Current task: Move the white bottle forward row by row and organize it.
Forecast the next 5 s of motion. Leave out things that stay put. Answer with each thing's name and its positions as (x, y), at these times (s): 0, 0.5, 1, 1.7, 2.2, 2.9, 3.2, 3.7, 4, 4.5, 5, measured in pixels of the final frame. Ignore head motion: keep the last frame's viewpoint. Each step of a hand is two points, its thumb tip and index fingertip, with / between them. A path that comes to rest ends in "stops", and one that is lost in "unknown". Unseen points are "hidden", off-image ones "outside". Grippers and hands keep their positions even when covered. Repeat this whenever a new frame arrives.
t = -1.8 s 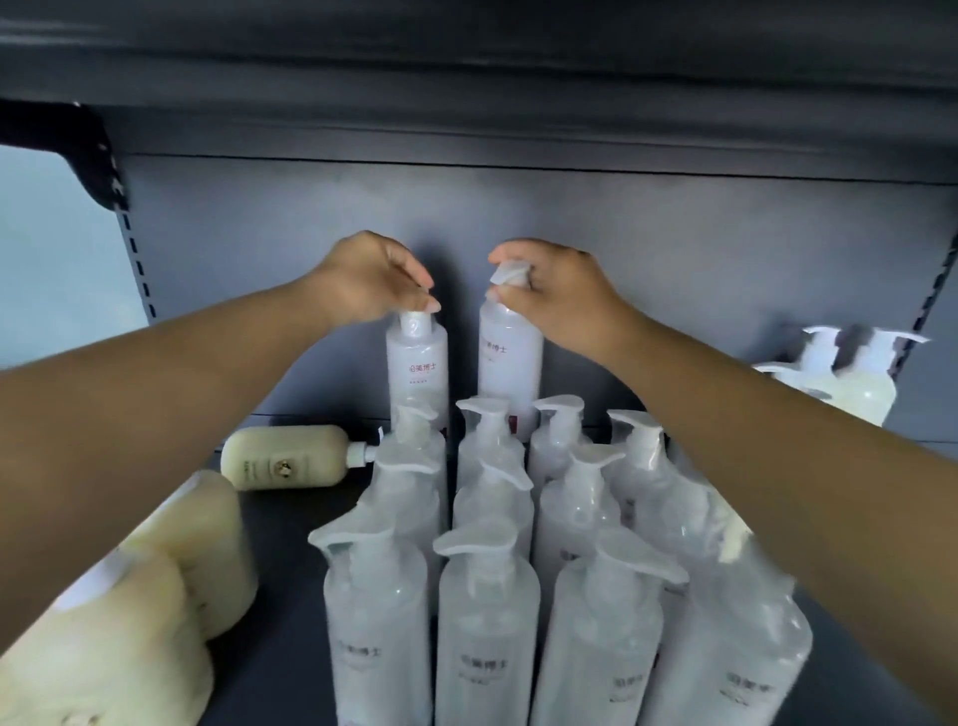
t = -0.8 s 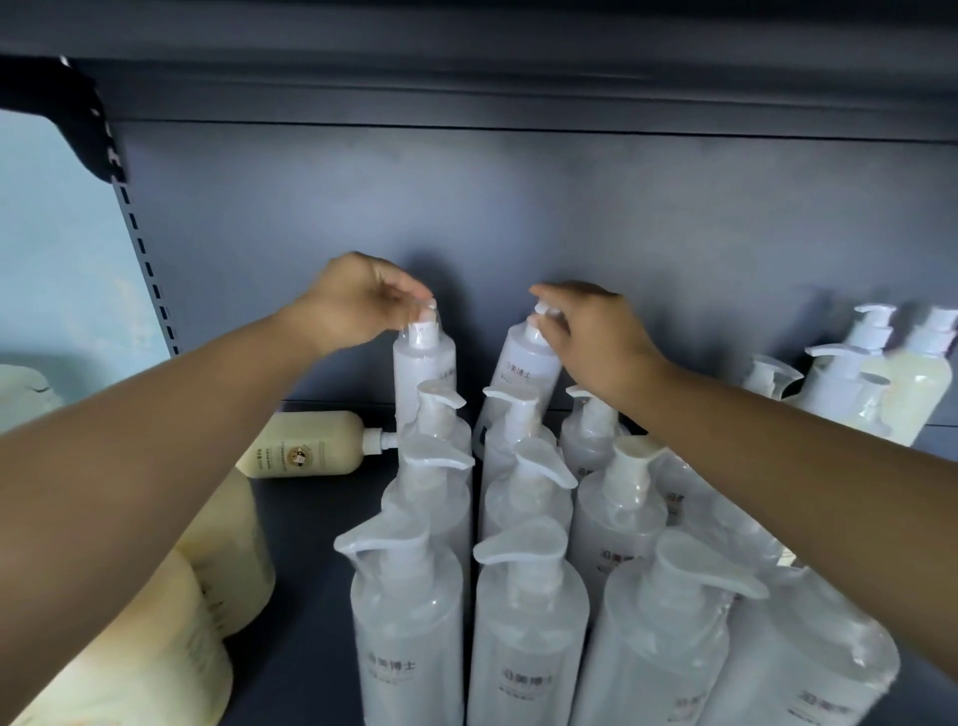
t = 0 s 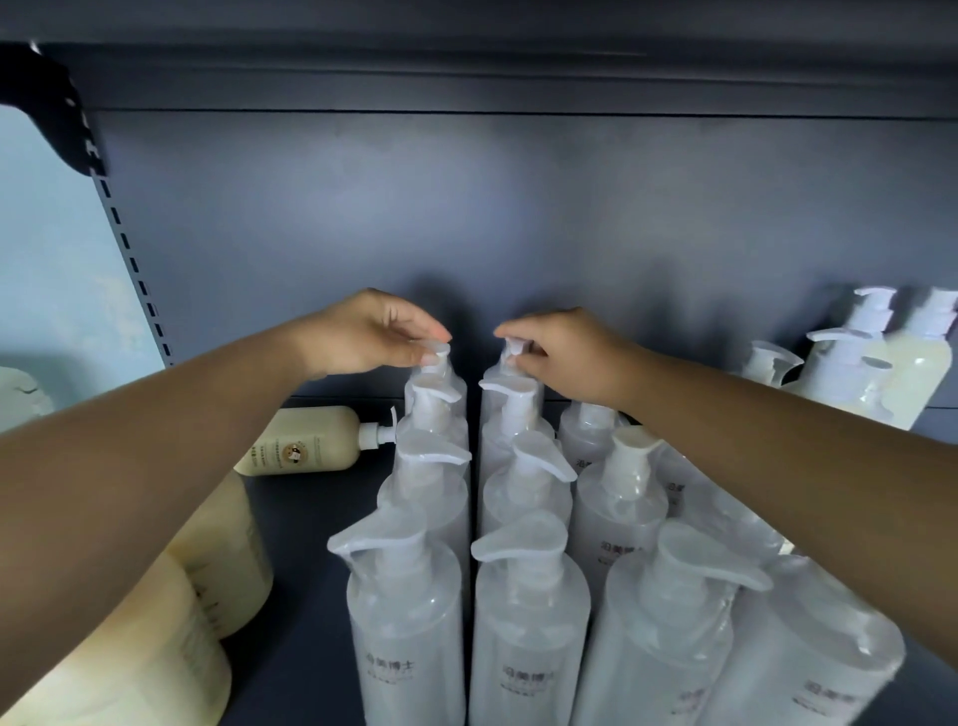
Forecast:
white pump bottle: (763, 368) (763, 368) (763, 368) (763, 368) (763, 368) (818, 403) (710, 302) (610, 352) (594, 376) stops
white pump bottle: (868, 398) (868, 398) (868, 398) (868, 398) (868, 398) outside (938, 299) (706, 353) (663, 386) (647, 394) (648, 423)
left hand: (435, 357)/(453, 333) (448, 347)/(449, 338) (441, 347)/(454, 340) (498, 320)/(502, 325) (754, 321)/(758, 303) (734, 334)/(749, 330) (652, 223)/(667, 217) (584, 301)/(591, 294) (575, 363)/(585, 356) (596, 360)/(591, 354) (624, 337)/(621, 319)
right hand: (509, 348)/(490, 324) (498, 367)/(540, 363) (490, 355)/(518, 359) (716, 196)/(712, 214) (859, 298)/(848, 323) (849, 308)/(839, 313) (826, 186)/(820, 190) (655, 270)/(650, 257) (643, 354)/(634, 345) (635, 361)/(634, 359) (767, 246)/(735, 248)

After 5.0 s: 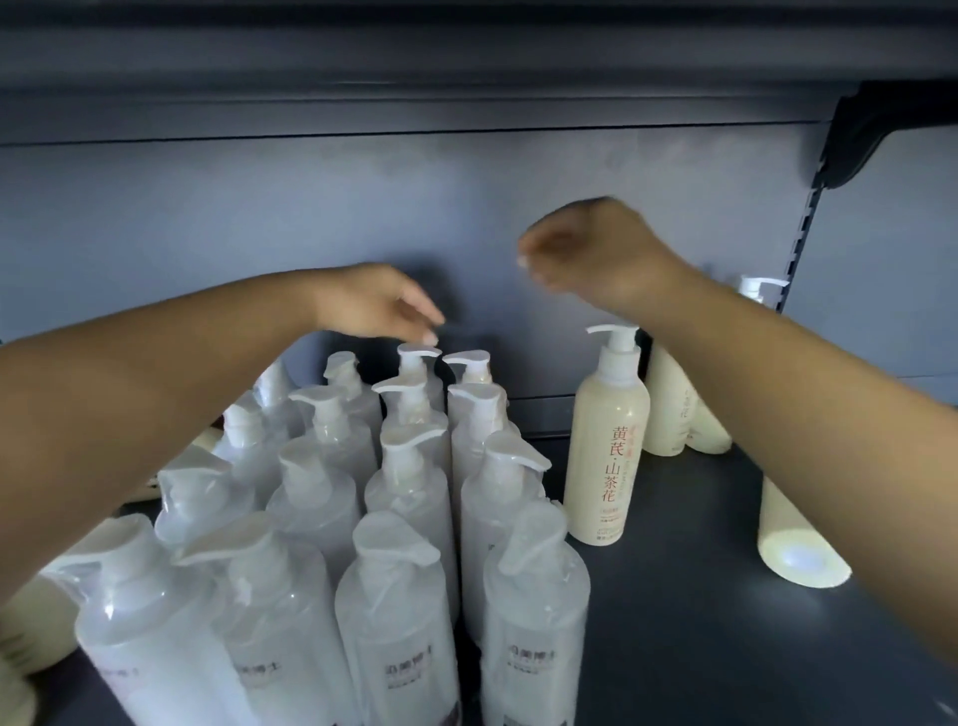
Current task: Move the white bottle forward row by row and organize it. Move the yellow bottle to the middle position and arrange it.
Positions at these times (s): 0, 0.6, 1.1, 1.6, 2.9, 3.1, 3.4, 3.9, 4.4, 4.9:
tall pale yellow pump bottle: (606, 449) (606, 448) (708, 444) (717, 442) (717, 442) (717, 442) (730, 459) (771, 523) (815, 553) (828, 561)
tall pale yellow pump bottle: (801, 536) (801, 536) (801, 536) (801, 536) (860, 562) (837, 558) (839, 555) (943, 524) outside (951, 560)
left hand: (437, 341)/(447, 324) (640, 337)/(633, 336) (756, 321)/(743, 324) (901, 452)/(919, 446) (890, 536)/(854, 544) (751, 466)/(644, 431) (773, 490)/(690, 438) (841, 617)/(753, 524) (892, 684)/(798, 557) (895, 690)/(827, 573)
right hand: (532, 250)/(517, 253) (605, 409)/(599, 382) (712, 397)/(700, 368) (903, 536)/(882, 517) (874, 535)/(869, 536) (857, 531)/(836, 536) (858, 537)/(828, 541) (952, 595)/(942, 527) outside (954, 654)/(957, 572)

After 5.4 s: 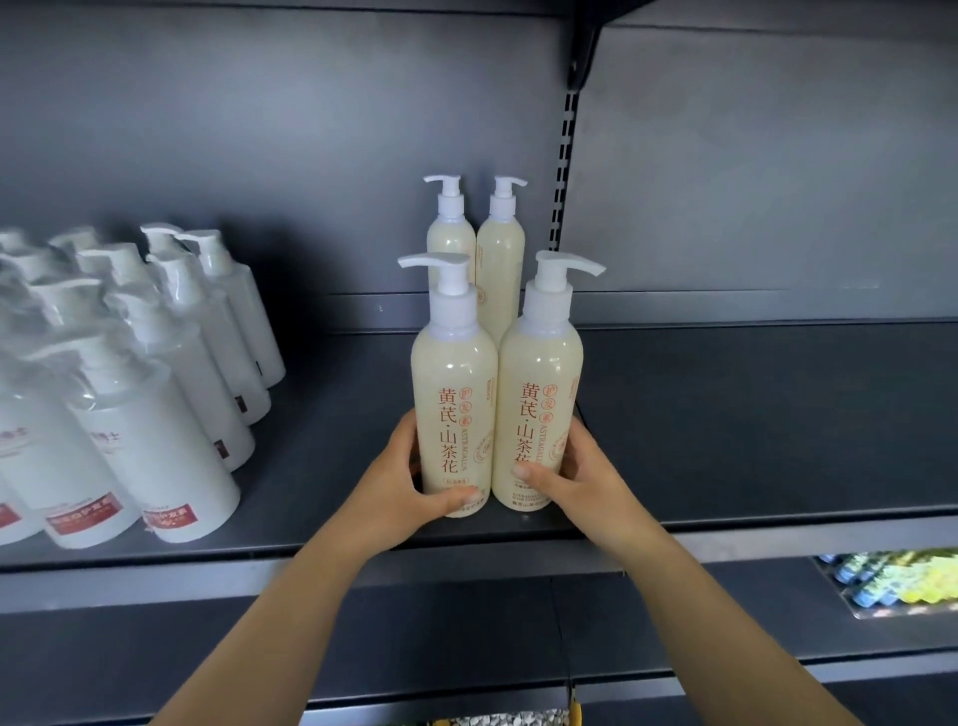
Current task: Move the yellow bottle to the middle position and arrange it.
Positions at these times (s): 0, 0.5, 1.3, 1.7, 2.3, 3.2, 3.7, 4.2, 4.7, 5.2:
tall pale yellow pump bottle: (451, 240) (451, 240) (449, 272) (453, 279) (455, 281) (459, 299) stops
tall pale yellow pump bottle: (500, 269) (500, 269) (497, 278) (506, 299) (513, 291) (515, 304) stops
left hand: (481, 492)/(455, 405) (361, 258)/(357, 233) (460, 225)/(455, 222) (453, 251)/(463, 238) (466, 208)/(471, 201) (468, 225)/(478, 223) (465, 226)/(476, 222) (476, 220)/(486, 213) (504, 452)/(454, 350) (497, 438)/(460, 358)
right hand: (507, 465)/(518, 403) (627, 215)/(601, 236) (488, 206)/(493, 227) (509, 232)/(497, 243) (502, 215)/(510, 229) (519, 233)/(531, 246) (524, 231)/(537, 246) (515, 223)/(527, 240) (505, 443)/(521, 369) (506, 444)/(521, 377)

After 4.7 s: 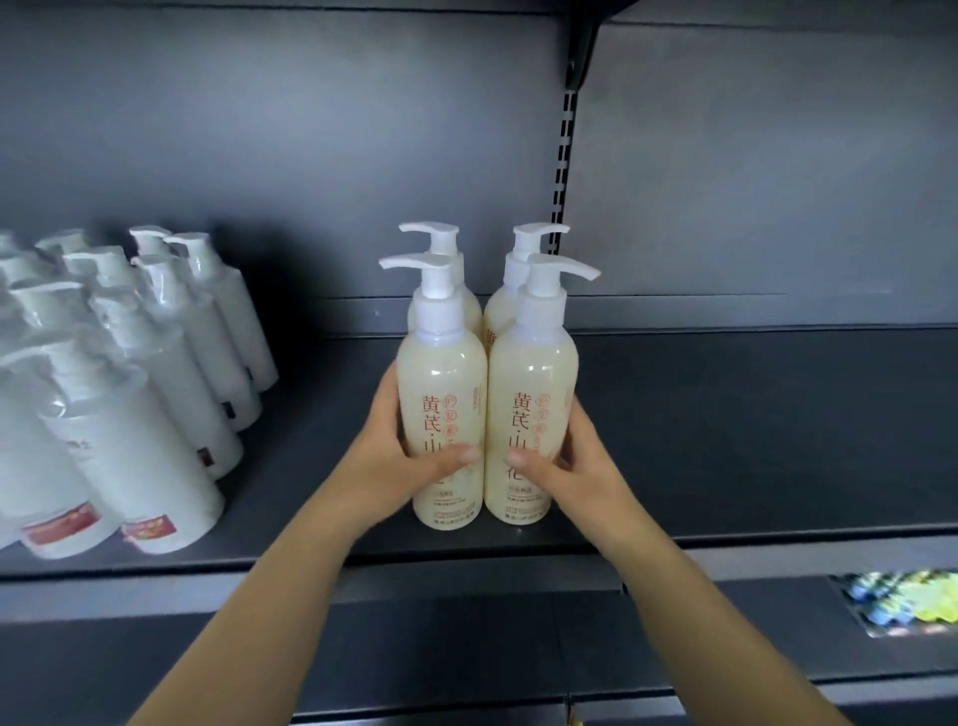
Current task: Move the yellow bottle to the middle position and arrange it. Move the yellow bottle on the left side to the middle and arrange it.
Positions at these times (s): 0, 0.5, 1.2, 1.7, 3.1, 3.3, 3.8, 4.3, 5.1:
tall pale yellow pump bottle: (442, 416) (442, 410) (418, 411) (378, 418) (362, 420) stops
tall pale yellow pump bottle: (530, 413) (529, 410) (504, 411) (493, 416) (481, 432) stops
tall pale yellow pump bottle: (449, 304) (449, 304) (449, 304) (449, 304) (387, 299) (383, 301) (378, 304) (374, 309) hidden
tall pale yellow pump bottle: (507, 304) (507, 304) (507, 304) (507, 304) (446, 308) (446, 310) (434, 312) (435, 314) hidden
left hand: (493, 464)/(444, 356) (486, 449)/(451, 364) (460, 449)/(441, 385) (404, 468)/(394, 392) (384, 232)/(399, 229) (386, 234)/(393, 230) (381, 235)/(389, 230) (375, 240)/(383, 237) outside
right hand: (497, 453)/(515, 376) (498, 454)/(516, 383) (472, 457)/(479, 398) (436, 459)/(468, 400) (447, 240)/(452, 243) (461, 245)/(455, 245) (444, 250)/(434, 258) (426, 242)/(442, 258) outside

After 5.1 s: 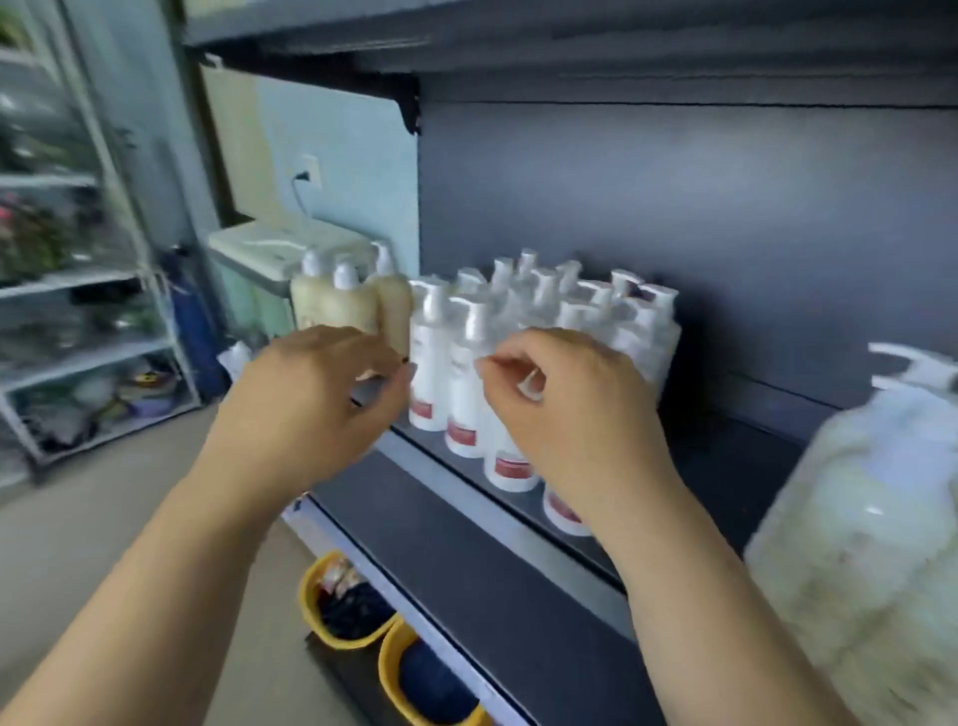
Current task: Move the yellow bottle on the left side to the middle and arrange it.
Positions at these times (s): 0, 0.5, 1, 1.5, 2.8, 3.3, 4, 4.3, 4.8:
wide yellow pump bottle: (311, 296) (311, 296) (311, 296) (327, 307) (318, 304) (330, 313) stops
wide yellow pump bottle: (349, 307) (349, 307) (349, 320) (356, 325) (347, 327) stops
wide yellow pump bottle: hidden (476, 304) (476, 304) (476, 304) (476, 304) (476, 304) (477, 311) (497, 326) (438, 259)
left hand: (412, 370)/(397, 390) (54, 391)/(63, 416) (226, 341)/(225, 347) (322, 335)/(345, 308) (314, 285)/(331, 255) (302, 271)/(338, 248) (423, 269)/(436, 267) (441, 291)/(462, 286) (361, 239)/(374, 241)
right hand: (474, 351)/(482, 367) (222, 360)/(243, 374) (323, 348)/(369, 319) (343, 353)/(360, 320) (394, 266)/(404, 259) (386, 250)/(401, 245) (353, 202)/(352, 217) (359, 195)/(367, 215) (377, 179)/(396, 204)

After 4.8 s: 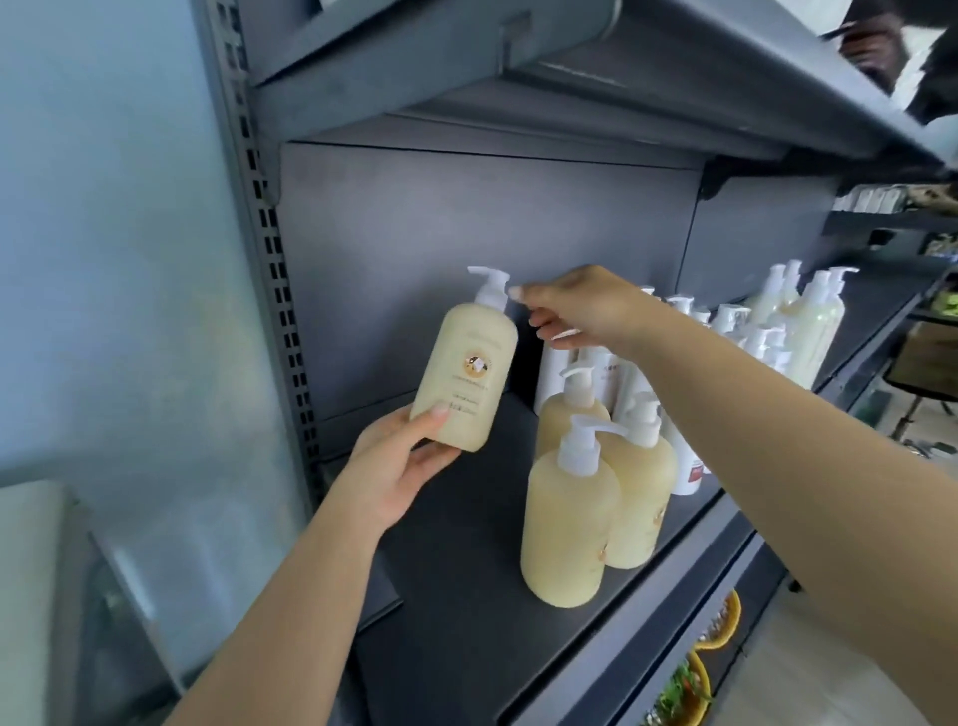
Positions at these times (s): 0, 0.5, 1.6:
wide yellow pump bottle: (467, 373) (475, 433) (504, 476)
left hand: (448, 407)/(455, 397) (485, 492)/(459, 424) (507, 448)/(488, 410)
right hand: (504, 290)/(518, 317) (457, 357)/(467, 347) (500, 392)/(486, 382)

